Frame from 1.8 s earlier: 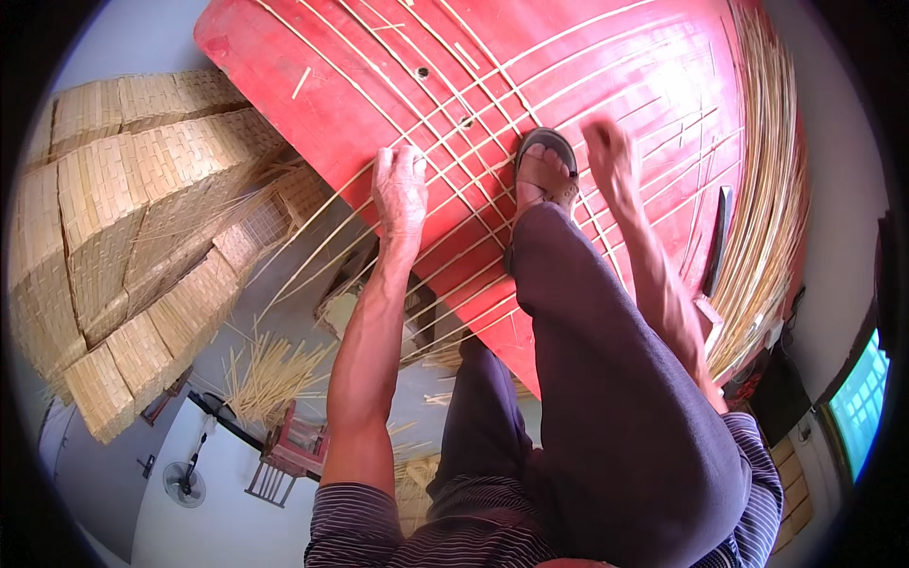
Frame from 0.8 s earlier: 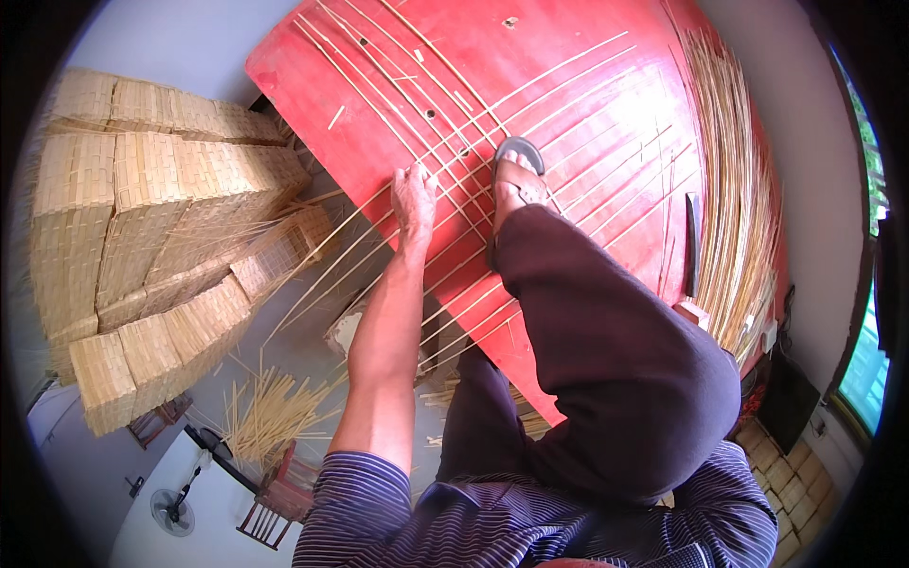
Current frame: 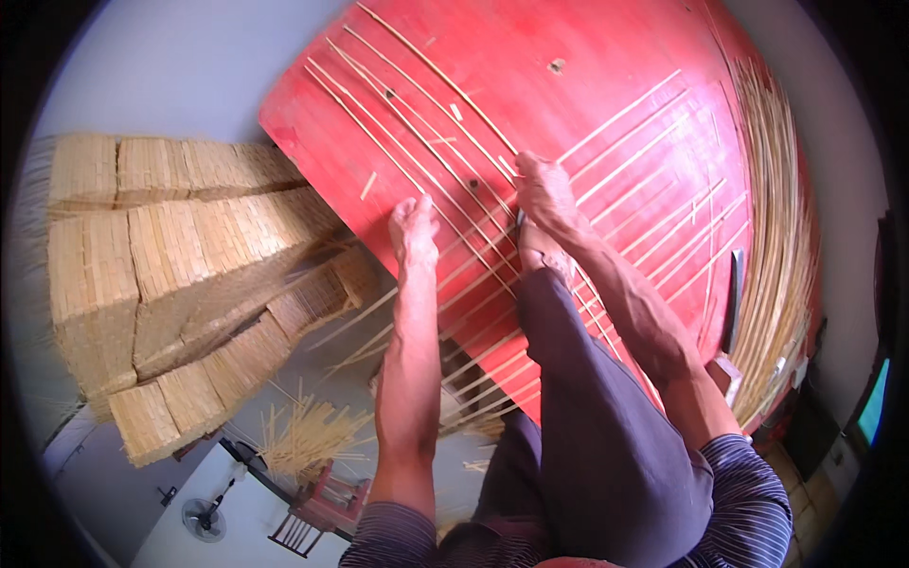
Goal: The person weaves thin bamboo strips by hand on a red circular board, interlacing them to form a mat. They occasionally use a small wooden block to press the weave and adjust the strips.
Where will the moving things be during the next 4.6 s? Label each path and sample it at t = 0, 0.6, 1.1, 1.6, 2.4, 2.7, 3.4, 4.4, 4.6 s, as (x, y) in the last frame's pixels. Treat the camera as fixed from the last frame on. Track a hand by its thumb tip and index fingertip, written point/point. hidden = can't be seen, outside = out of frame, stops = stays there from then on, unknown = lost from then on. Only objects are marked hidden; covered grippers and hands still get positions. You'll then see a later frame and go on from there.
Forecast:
thin bamboo weaving strip: hidden hidden hidden hidden hidden hidden (601, 184) (492, 140) (494, 142)
long bamboo warp strip: (477, 145) (477, 145) (477, 145) (421, 136) (472, 168) (479, 169) (416, 136) (509, 165) (509, 165)
long bamboo warp strip: (462, 159) (462, 159) (416, 127) (498, 167) stops
long bamboo warp strip: (443, 192) (401, 154) (379, 118) (359, 141) (439, 184) (446, 186) (457, 174) (484, 176) (484, 176)
left hand: (425, 195)/(414, 198) (432, 186)/(427, 190) (419, 138)/(415, 137) (401, 142)/(405, 145) (337, 105)/(369, 98) (329, 104)/(376, 97) (425, 115)/(434, 101) (361, 220)/(368, 211) (360, 223)/(366, 213)
right hand: (518, 176)/(522, 168) (486, 165)/(488, 151) (474, 162)/(478, 157) (466, 167)/(467, 168) (746, 265)/(743, 266) (746, 262)/(744, 265) (460, 141)/(459, 135) (525, 131)/(529, 128) (568, 108)/(568, 101)

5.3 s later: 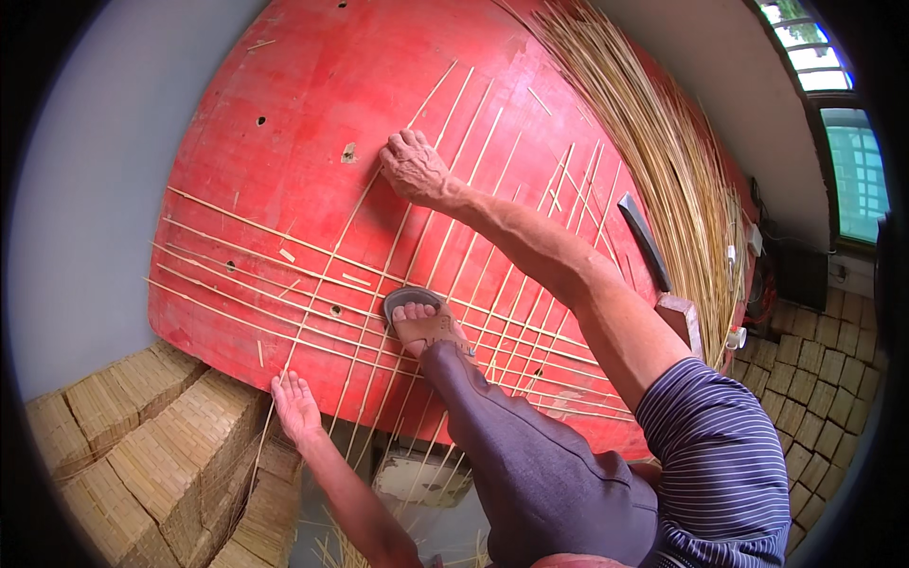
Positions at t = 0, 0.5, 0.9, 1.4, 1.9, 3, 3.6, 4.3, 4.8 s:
thin bamboo weaving strip: (327, 267) (326, 268) (331, 264) (312, 289) (327, 302) (338, 305) (337, 296) stops
long bamboo warp strip: (355, 264) (355, 264) (355, 264) (355, 264) (355, 264) (355, 264) (355, 264) (335, 255) (332, 255)
left hand: (270, 387)/(274, 375) (271, 388)/(274, 377) (276, 386)/(282, 376) (305, 351)/(291, 340) (327, 358)/(316, 348) (338, 361)/(329, 352) (276, 261)/(276, 257) (298, 224)/(296, 235) (303, 226)/(302, 232)
right hand: (388, 167)/(390, 158) (399, 143)/(406, 127) (402, 137)/(413, 119) (354, 232)/(357, 229) (365, 231)/(362, 227) (375, 233)/(375, 229) (375, 278)/(380, 290) (372, 257)/(382, 282) (371, 256)/(380, 282)

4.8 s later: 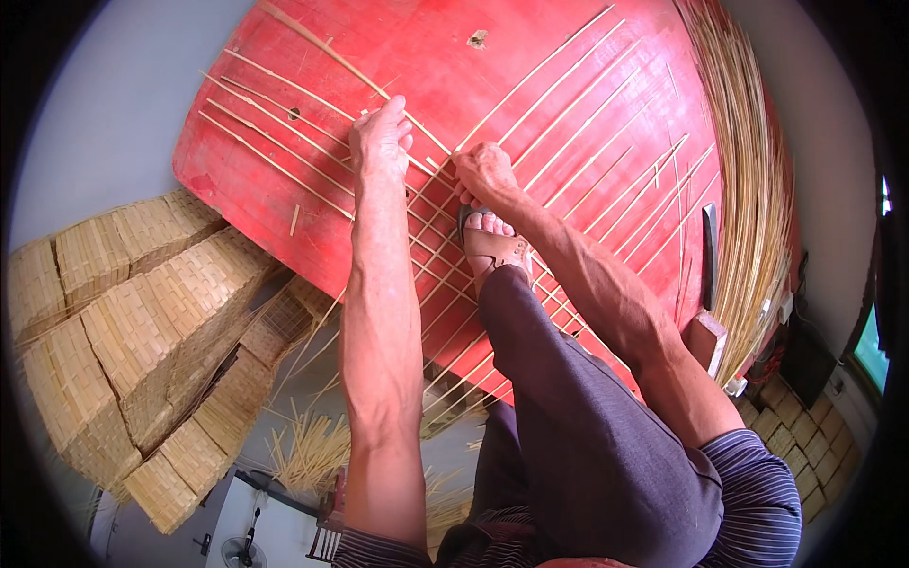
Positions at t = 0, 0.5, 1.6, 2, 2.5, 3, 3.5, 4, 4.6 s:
thin bamboo weaving strip: (433, 177) (433, 177) (433, 177) (433, 177) (433, 177) (433, 177) (411, 206) (414, 196) (414, 196)
long bamboo warp strip: (426, 133) (427, 128) (413, 124) (421, 173) stops
long bamboo warp strip: (420, 166) (420, 166) (420, 166) (420, 166) (373, 138) (398, 193) stops
long bamboo warp strip: (418, 195) (418, 195) (418, 195) (418, 195) (418, 195) (418, 195) (418, 195) (418, 195) (394, 167)
left hand: (398, 95)/(387, 105) (392, 92)/(389, 105) (429, 130)/(435, 130) (366, 139)/(355, 141) (406, 144)/(413, 148) (395, 182)/(387, 178) (406, 241)/(391, 228) (380, 249)/(362, 237) (363, 139)/(359, 143)
right hand: (460, 154)/(460, 184) (457, 152)/(459, 183) (459, 157)/(459, 187) (434, 180)/(433, 208) (438, 176)/(437, 200) (447, 166)/(447, 196) (444, 167)/(443, 195) (422, 185)/(420, 210) (431, 183)/(435, 214)

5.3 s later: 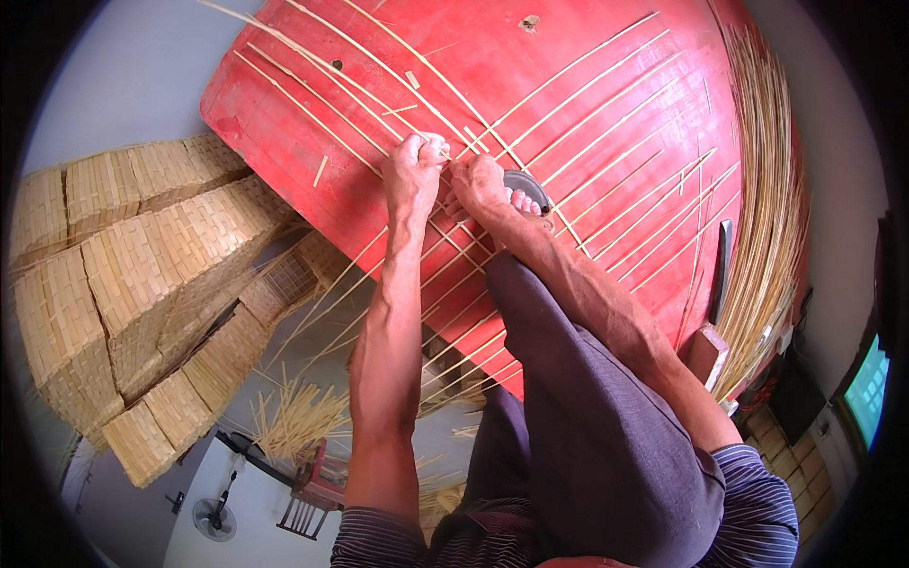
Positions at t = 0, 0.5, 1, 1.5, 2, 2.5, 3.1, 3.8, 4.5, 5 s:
long bamboo warp strip: (398, 116) (370, 153) (372, 120) (385, 114) (389, 116) (432, 144) stops
long bamboo warp strip: (384, 125) (384, 125) (384, 125) (384, 125) (384, 125) (407, 159) (395, 132) (459, 223) stops
long bamboo warp strip: (366, 165) (366, 165) (366, 165) (366, 165) (366, 165) (366, 165) (366, 165) (386, 190) (345, 165) (431, 250)
left hand: (437, 138)/(441, 142) (415, 158)/(418, 160) (421, 133)/(423, 136) (425, 128)/(427, 132) (422, 129)/(424, 133) (384, 129)/(380, 130) (419, 151)/(423, 158) (355, 129)/(353, 137) (390, 166)/(401, 169) (357, 148)/(353, 151)
right hand: (454, 161)/(454, 193) (430, 178)/(428, 196) (470, 185)/(471, 178) (472, 183)/(470, 173) (465, 177)/(469, 169) (433, 182)/(436, 205) (439, 179)/(441, 193) (426, 193)/(428, 208) (428, 186)/(434, 207) (415, 205)/(428, 209)

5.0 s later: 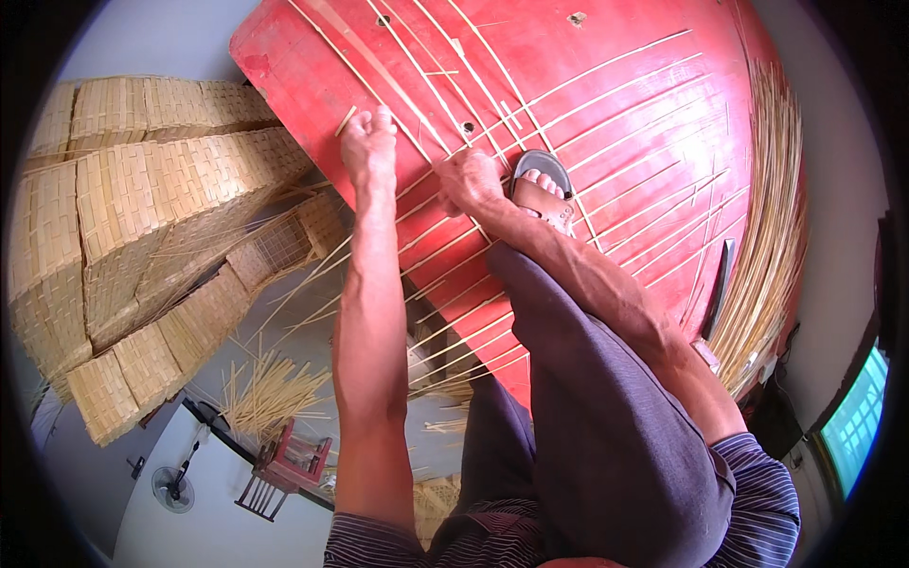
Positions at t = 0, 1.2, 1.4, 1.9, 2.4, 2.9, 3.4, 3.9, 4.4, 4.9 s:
thin bamboo weaving strip: (422, 177) (440, 162) (445, 155) (413, 175) (411, 177) (405, 177) (420, 165) (367, 209) (412, 169) (412, 169)
thin bamboo weaving strip: (422, 206) (422, 206) (422, 206) (422, 206) (422, 206) (422, 206) (422, 206) (422, 206) (405, 218) (375, 263)
left hand: (381, 110)/(375, 115) (402, 187)/(388, 170) (407, 184)/(395, 173) (422, 219)/(417, 213) (472, 238)/(454, 224) (366, 219)/(341, 207) (406, 182)/(401, 185) (422, 177)/(414, 175) (391, 245)/(374, 230) (426, 207)/(419, 212)
right hand: (428, 179)/(440, 185) (494, 121)/(507, 121) (504, 116)/(518, 111) (432, 169)/(442, 160) (428, 164)/(443, 155) (426, 161)/(443, 155) (429, 160)/(435, 143) (427, 161)/(433, 143) (445, 176)/(439, 159) (446, 173)/(442, 159)

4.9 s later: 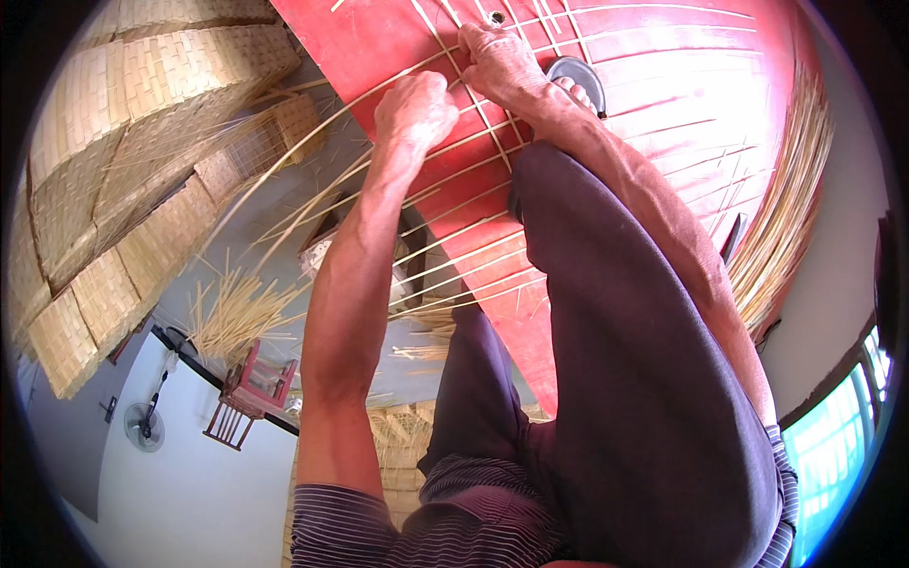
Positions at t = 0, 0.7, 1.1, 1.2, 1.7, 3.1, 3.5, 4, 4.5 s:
thin bamboo weaving strip: (369, 153) (430, 90) stops
thin bamboo weaving strip: (466, 108) (426, 129) (383, 212) (387, 205) (433, 125) stops
thin bamboo weaving strip: hidden (459, 174) (459, 174) (459, 174) (459, 174) (452, 176) (417, 232) (437, 231) (465, 167)
left hand: (442, 96)/(431, 102) (404, 161)/(389, 145) (467, 120)/(451, 128) (471, 122)/(459, 127) (417, 166)/(406, 154) (434, 184)/(427, 176) (477, 178)/(467, 177) (489, 168)/(482, 169) (497, 203)/(483, 194)
right hand: (472, 64)/(470, 47) (487, 96)/(481, 86) (481, 95)/(483, 83) (481, 97)/(486, 85) (497, 117)/(490, 109) (517, 141)/(522, 136) (512, 145)/(514, 137) (507, 137)/(511, 135) (607, 222)/(611, 229)

